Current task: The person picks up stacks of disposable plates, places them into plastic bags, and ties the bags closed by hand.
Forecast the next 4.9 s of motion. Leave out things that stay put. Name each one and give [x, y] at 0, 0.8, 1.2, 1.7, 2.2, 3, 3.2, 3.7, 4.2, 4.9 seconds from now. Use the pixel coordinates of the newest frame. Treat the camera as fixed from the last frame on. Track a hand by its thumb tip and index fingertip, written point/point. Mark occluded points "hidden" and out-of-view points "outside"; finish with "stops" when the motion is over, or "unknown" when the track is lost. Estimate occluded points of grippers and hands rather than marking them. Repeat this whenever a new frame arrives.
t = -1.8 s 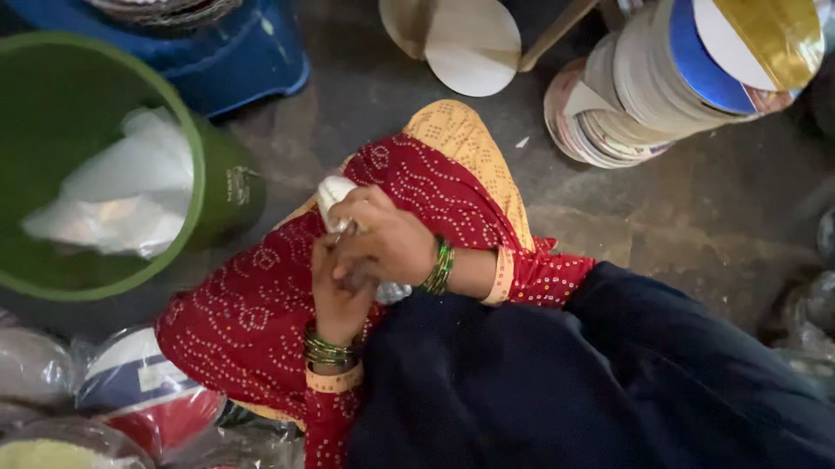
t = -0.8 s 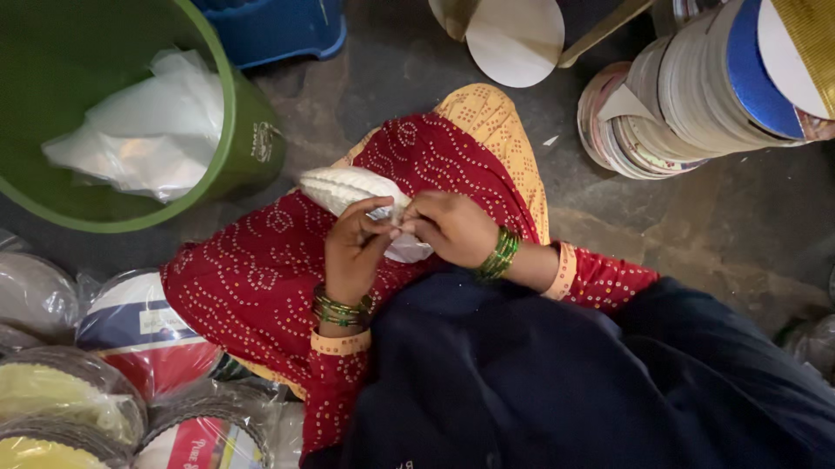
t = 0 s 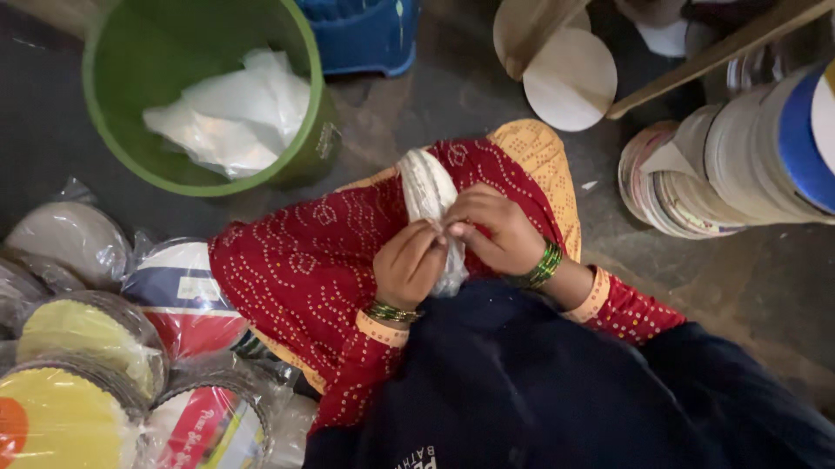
bagged stack of white plates: [431, 215] [400, 220] [364, 236] [369, 225] [372, 224] [355, 220] [371, 240] [399, 227] [389, 250] [408, 237]
left hand: [446, 236]/[437, 241] [389, 265]/[383, 266] [407, 250]/[403, 246] [398, 251]/[401, 246] [414, 252]/[413, 248] [394, 248]/[391, 245] [416, 265]/[411, 260] [414, 253]/[407, 236] [405, 259]/[402, 242] [397, 228]/[399, 216]
right hand: [453, 232]/[450, 224] [428, 230]/[435, 228] [410, 257]/[416, 251] [412, 240]/[408, 238] [424, 229]/[401, 228] [414, 249]/[406, 241] [417, 254]/[387, 235] [427, 248]/[421, 229] [419, 262]/[412, 239] [423, 215]/[412, 199]

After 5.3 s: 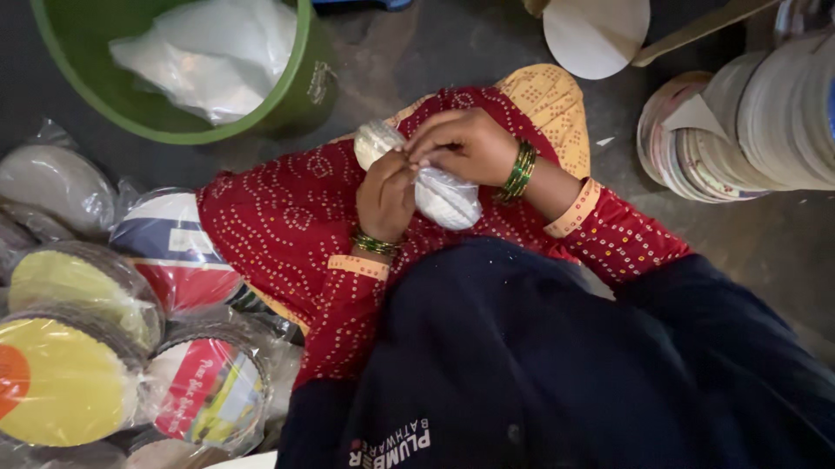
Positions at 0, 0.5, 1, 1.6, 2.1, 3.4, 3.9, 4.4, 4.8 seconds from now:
bagged stack of white plates: [424, 180] [425, 179] [422, 173] [260, 216] [39, 372] stops
clear plastic bag: hidden hidden hidden hidden hidden [245, 21] [388, 85] [438, 131] [480, 65]
left hand: [415, 168]/[411, 167] [424, 169]/[417, 170] [423, 179]/[415, 181] [242, 276]/[232, 264] [177, 175]/[142, 159] [321, 94]/[307, 100] [329, 146]/[322, 151] [486, 187]/[477, 185] [487, 208]/[480, 204]
right hand: [424, 157]/[416, 157] [436, 169]/[428, 156] [459, 161]/[454, 150] [432, 201]/[417, 187] [500, 129]/[505, 84] [449, 130]/[436, 110] [493, 104]/[503, 94] [460, 158]/[442, 121] [533, 51]/[512, 1]

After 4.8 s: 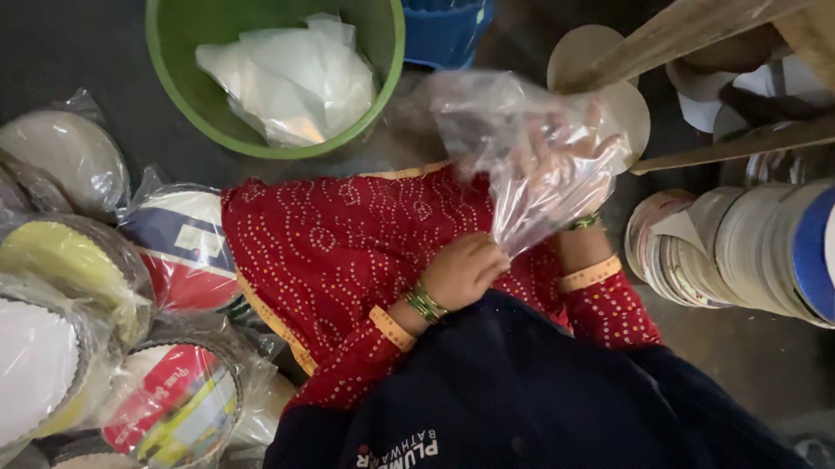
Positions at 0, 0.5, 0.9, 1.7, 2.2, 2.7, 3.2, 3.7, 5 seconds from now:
clear plastic bag: [522, 150] [504, 192] [491, 202] [463, 180] [483, 180] [470, 184] [451, 180] [462, 159] [521, 162]
stack of white paper plates: outside outside outside outside outside [512, 7] [541, 41] [560, 259] [522, 247]
left hand: [503, 271]/[496, 266] [514, 294]/[519, 296] [496, 242]/[464, 197] [490, 219]/[479, 197] [479, 209]/[472, 185] [449, 200]/[447, 175] [435, 198]/[430, 181] [467, 156]/[472, 138] [459, 190]/[456, 186]
right hand: [572, 150]/[557, 108] [474, 156]/[448, 132] [480, 111]/[453, 97] [441, 196]/[431, 186] [439, 212]/[418, 178] unknown

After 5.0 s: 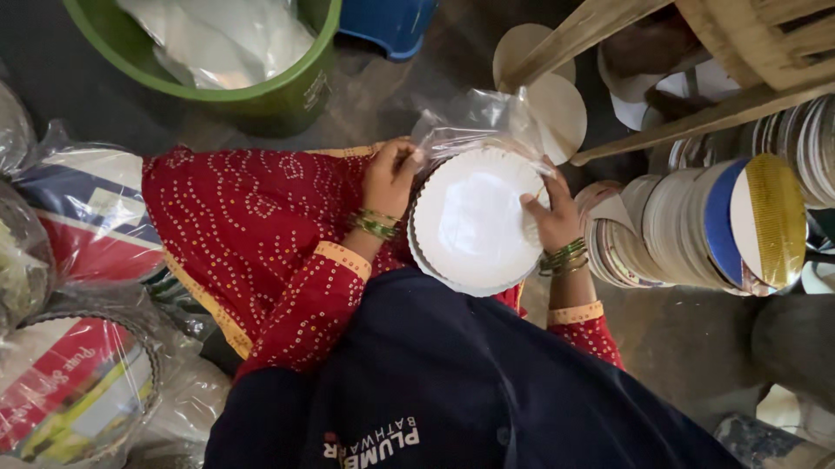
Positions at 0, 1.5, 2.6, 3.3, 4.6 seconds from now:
clear plastic bag: [476, 130] [447, 201] [440, 183] [387, 173] [380, 188]
stack of white paper plates: [478, 219] [435, 191] [412, 181] [380, 181] [379, 189]
left hand: [415, 156]/[413, 152] [500, 285]/[493, 277] [403, 186]/[395, 181] [378, 251]/[369, 245] [406, 199]/[409, 181]
right hand: [525, 198]/[540, 166] [508, 218]/[549, 171] [512, 199]/[512, 196] [445, 144]/[431, 151] [425, 189]/[420, 190]

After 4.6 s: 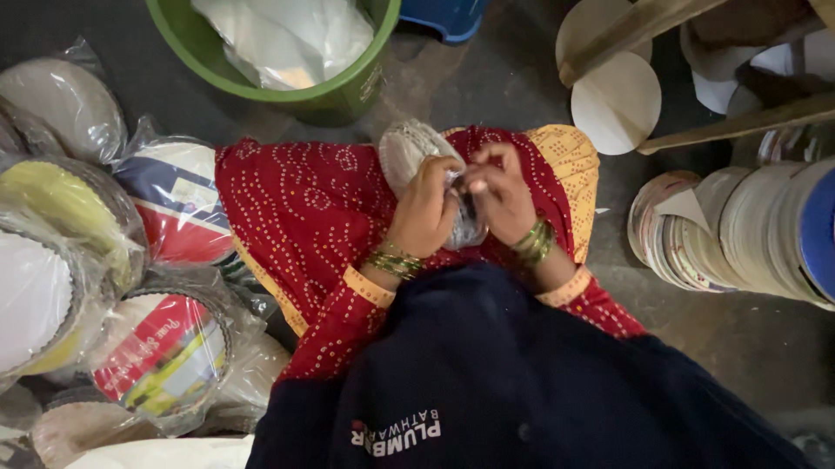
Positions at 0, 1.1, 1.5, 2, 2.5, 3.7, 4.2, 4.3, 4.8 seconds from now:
clear plastic bag: [428, 180] [449, 178] [451, 182] [441, 182] [435, 177] [442, 198] [453, 190] [443, 185] [442, 185]
stack of white paper plates: [428, 180] [449, 178] [451, 182] [441, 182] [435, 177] [442, 198] [453, 190] [443, 185] [442, 185]
left hand: [453, 192]/[458, 174] [490, 192]/[500, 196] [488, 214]/[498, 206] [472, 206]/[480, 210] [451, 189]/[459, 197] [480, 235]/[475, 234] [462, 194]/[459, 186] [464, 201]/[469, 176] [478, 208]/[485, 204]
right hand: [474, 182]/[469, 183] [503, 186]/[488, 171] [498, 198]/[492, 181] [480, 194]/[481, 190] [483, 188]/[478, 171] [547, 153]/[516, 168] [473, 199]/[453, 197] [444, 215]/[435, 200] [491, 200]/[469, 178]

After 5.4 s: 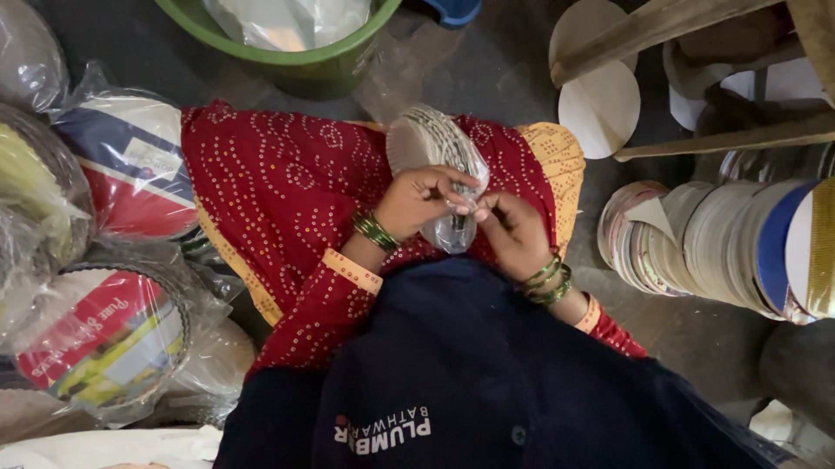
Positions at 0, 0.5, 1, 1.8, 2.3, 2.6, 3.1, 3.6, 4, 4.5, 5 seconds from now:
clear plastic bag: [438, 175] [430, 170] [458, 168] [447, 168] [334, 202] outside outside outside stops
stack of white paper plates: [438, 175] [430, 170] [458, 168] [444, 168] [334, 202] outside outside outside stops
clear plastic bag: hidden hidden hidden hidden hidden hidden hidden outside outside [395, 85] [478, 178]
left hand: [459, 205]/[450, 203] [464, 215]/[463, 215] [459, 201]/[451, 200] [447, 206]/[445, 198] [364, 210]/[341, 183] outside [45, 208]/outside outside outside [470, 172]/[464, 171] [468, 168]/[449, 117]
right hand: [479, 213]/[480, 212] [473, 206]/[473, 174] [465, 189]/[465, 183] [489, 168]/[486, 165] [457, 194]/[427, 173] [526, 169]/[527, 150] [525, 172]/[535, 155] [532, 172]/[540, 155] [526, 167]/[535, 152] [468, 208]/[475, 166] [533, 188]/[541, 179]

